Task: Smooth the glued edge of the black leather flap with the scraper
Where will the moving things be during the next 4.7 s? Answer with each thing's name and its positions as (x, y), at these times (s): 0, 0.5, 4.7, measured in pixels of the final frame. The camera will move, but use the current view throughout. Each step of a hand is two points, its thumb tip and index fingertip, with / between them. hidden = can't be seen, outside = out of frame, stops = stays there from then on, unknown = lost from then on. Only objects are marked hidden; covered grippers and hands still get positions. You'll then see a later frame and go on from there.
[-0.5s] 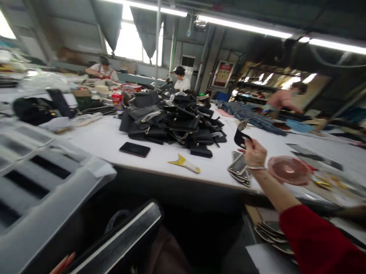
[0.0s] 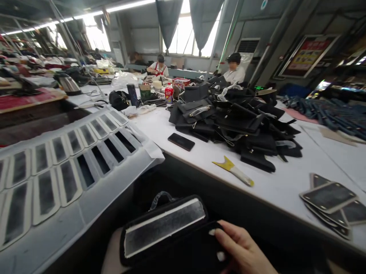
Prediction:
black handbag with wrapped handle: hidden (165, 251) (158, 206)
black leather base panel with metal studs: (180, 254) (163, 219) (167, 196)
right hand: (212, 228)/(206, 235) (197, 196)/(205, 208) (195, 193)/(204, 205)

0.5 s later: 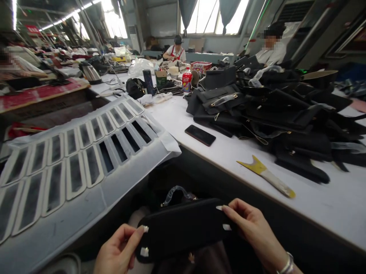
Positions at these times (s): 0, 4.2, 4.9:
black handbag with wrapped handle: (183, 257) (174, 203) (180, 250)
black leather base panel with metal studs: (184, 230) (184, 218) (184, 224)
right hand: (223, 204)/(231, 218) (218, 198)/(228, 212) (220, 202)/(219, 202)

